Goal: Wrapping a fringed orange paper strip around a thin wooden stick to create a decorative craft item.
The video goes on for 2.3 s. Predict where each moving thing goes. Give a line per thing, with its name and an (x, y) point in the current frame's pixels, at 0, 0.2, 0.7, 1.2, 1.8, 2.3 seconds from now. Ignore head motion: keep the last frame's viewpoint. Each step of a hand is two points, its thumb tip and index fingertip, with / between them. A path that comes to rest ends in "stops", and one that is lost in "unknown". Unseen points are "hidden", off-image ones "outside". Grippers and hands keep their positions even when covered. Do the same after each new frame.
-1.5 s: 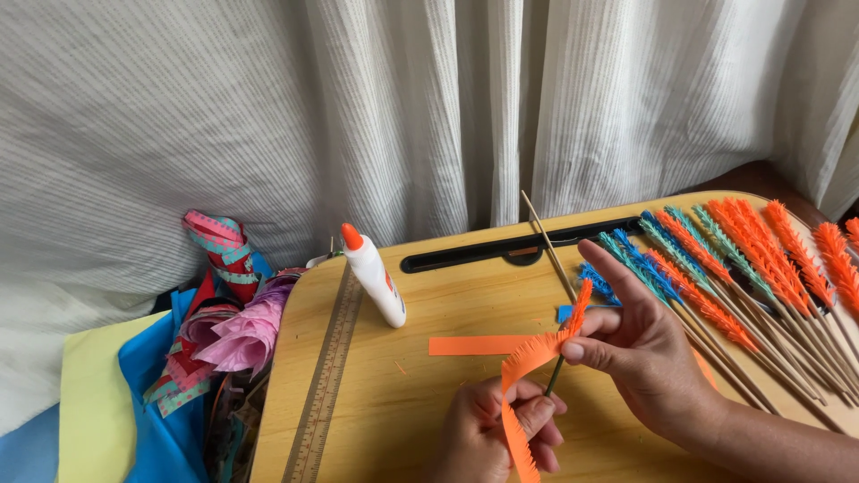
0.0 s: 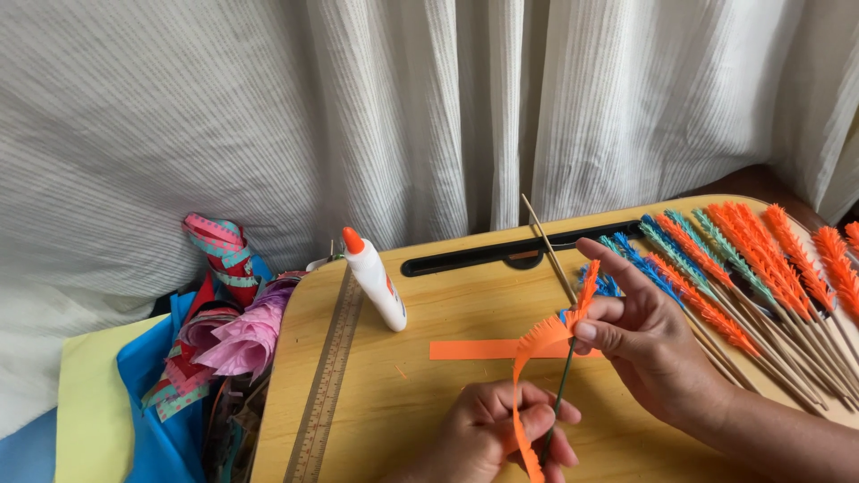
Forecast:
fringed orange paper strip: (541, 341) (537, 343) (538, 354) (539, 358) (521, 358) (537, 327)
left hand: (553, 411)/(571, 421) (557, 418)/(565, 427) (569, 421)/(556, 434) (570, 422)/(556, 434) (460, 329)/(530, 366) (541, 416)/(537, 396)
right hand: (581, 328)/(582, 247) (582, 332)/(583, 246) (577, 340)/(596, 244) (575, 343)/(607, 241) (578, 341)/(593, 244) (576, 332)/(594, 243)

